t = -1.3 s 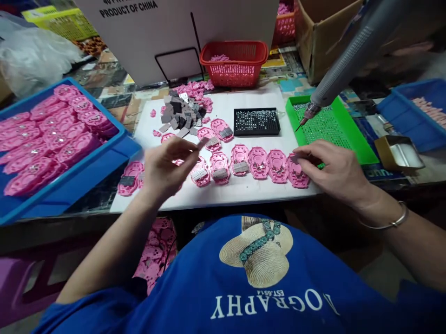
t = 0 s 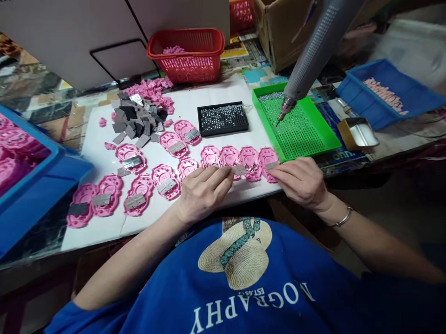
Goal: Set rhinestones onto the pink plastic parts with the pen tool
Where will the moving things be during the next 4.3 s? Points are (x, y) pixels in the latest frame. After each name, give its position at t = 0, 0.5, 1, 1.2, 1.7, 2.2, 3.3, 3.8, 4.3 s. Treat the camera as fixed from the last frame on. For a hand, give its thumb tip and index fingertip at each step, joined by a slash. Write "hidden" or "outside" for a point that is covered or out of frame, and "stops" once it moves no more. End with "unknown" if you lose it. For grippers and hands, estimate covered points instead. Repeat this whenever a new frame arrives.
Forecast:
grey electric pen tool: (315, 48) (315, 48) (315, 48) (315, 48) (315, 48) (315, 48) (315, 48) (294, 31) (386, 33)
small grey rectangular plate: hidden hidden hidden hidden hidden hidden (272, 167) (277, 164) (282, 162)
small grey rectangular plate: hidden hidden hidden hidden hidden (215, 147) hidden (229, 167) (229, 167)
left hand: (229, 177)/(235, 178) (243, 183)/(243, 185) (142, 123)/(150, 124) (147, 130)/(150, 123) (146, 126)/(138, 122) (205, 145)/(202, 131) (258, 179)/(264, 172) (272, 177)/(276, 170) (273, 175)/(277, 168)
right hand: (277, 175)/(270, 174) (254, 178)/(245, 176) (254, 174)/(250, 172) (255, 174)/(252, 171) (255, 173)/(249, 170) (228, 157)/(222, 152) (400, 17)/outside (291, 69)/(295, 18) (335, 62)/(336, 50)

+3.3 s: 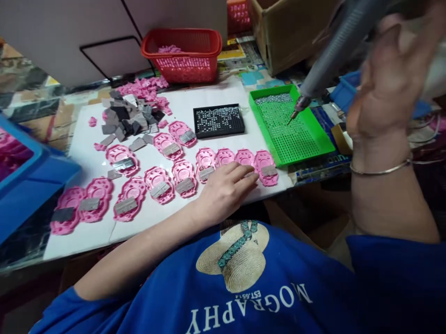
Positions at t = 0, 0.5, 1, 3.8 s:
grey electric pen tool: (341, 46) (299, 33) (381, 42) hidden
small grey rectangular plate: (269, 171) (274, 168) (278, 166) (276, 170)
left hand: (255, 183)/(260, 176) (268, 181)/(272, 173) (269, 178)/(274, 172) (272, 179)/(271, 174)
right hand: (394, 29)/outside (288, 75)/(293, 24) (331, 69)/(331, 57) unknown

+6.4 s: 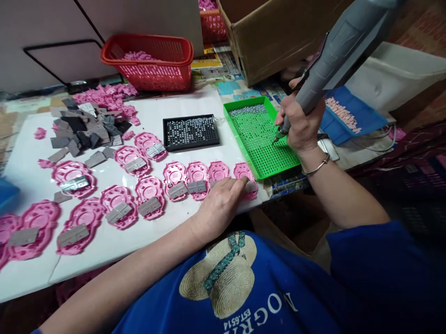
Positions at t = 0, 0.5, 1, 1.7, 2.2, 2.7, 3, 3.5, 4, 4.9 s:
grey electric pen tool: (338, 56) (314, 138) (305, 148) (307, 149) (350, 109) (346, 61) (337, 59) (332, 62) (310, 99) (333, 72)
left hand: (238, 192)/(248, 184) (236, 191)/(249, 168) (238, 190)/(248, 163) (236, 189)/(249, 169) (238, 196)/(250, 181) (248, 206)/(252, 196) (251, 206)/(254, 196) (251, 207)/(254, 195) (246, 210)/(254, 197) (248, 208)/(255, 195)
right hand: (281, 100)/(289, 87) (286, 136)/(290, 111) (263, 171)/(269, 142) (261, 176)/(263, 149) (294, 127)/(297, 102) (284, 99)/(302, 72) (283, 94)/(292, 83) (278, 101)/(289, 80) (277, 104)/(250, 81) (285, 89)/(295, 73)

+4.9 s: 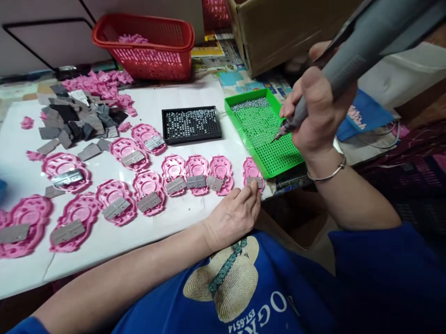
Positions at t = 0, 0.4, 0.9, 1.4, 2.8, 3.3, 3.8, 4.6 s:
grey electric pen tool: (359, 54) (329, 51) (315, 51) (310, 49) (308, 136) (314, 138) (320, 141) (347, 42)
right hand: (302, 74)/(312, 56) (276, 84)/(283, 73) (267, 89)/(270, 79) (268, 88)/(268, 83) (268, 157)/(276, 120) unknown

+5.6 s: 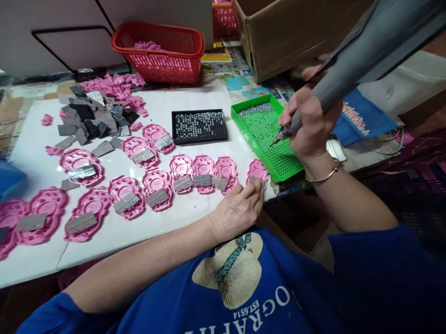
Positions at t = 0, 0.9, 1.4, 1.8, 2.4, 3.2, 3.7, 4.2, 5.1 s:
grey electric pen tool: (359, 60) (315, 120) (314, 122) (322, 120) (336, 116) (356, 94) (340, 66) (337, 67) (322, 89)
small grey rectangular plate: (220, 182) (220, 182) (220, 182) (220, 182) (221, 184) (230, 179) (237, 175) (232, 173) (228, 178)
left hand: (255, 200)/(263, 188) (255, 201)/(265, 188) (256, 199)/(264, 187) (254, 199)/(264, 188) (215, 185)/(220, 182) (224, 181)/(230, 179) (227, 179)/(232, 177) (223, 177)/(228, 176) (220, 180)/(224, 181)
right hand: (296, 90)/(306, 76) (263, 149)/(270, 124) (259, 153)/(267, 126) (255, 156)/(253, 138) (304, 129)/(311, 99) (309, 107)/(315, 81) (289, 98)/(288, 87) (284, 101)/(289, 91) (280, 107)/(287, 93)

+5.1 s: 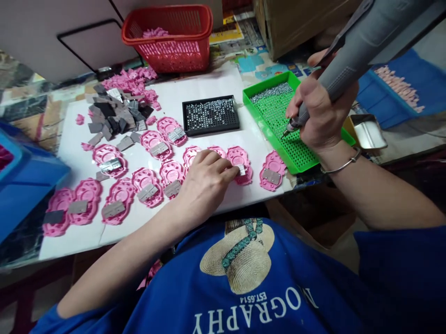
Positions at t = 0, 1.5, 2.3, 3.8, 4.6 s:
grey electric pen tool: (362, 51) (311, 86) (301, 85) outside (338, 83)
small grey rectangular plate: (240, 170) (241, 170) (242, 170) (252, 168) (248, 169)
pink plastic part: (240, 164) (236, 164) (237, 165) (249, 161) (245, 163)
left hand: (232, 171)/(236, 173) (238, 169)/(236, 175) (239, 169)/(237, 175) (241, 175)/(246, 172) (242, 177)/(244, 175)
right hand: (302, 83)/(310, 65) (257, 124)/(268, 92) (245, 130)/(252, 103) (302, 73)/(312, 59) (281, 107)/(288, 76)

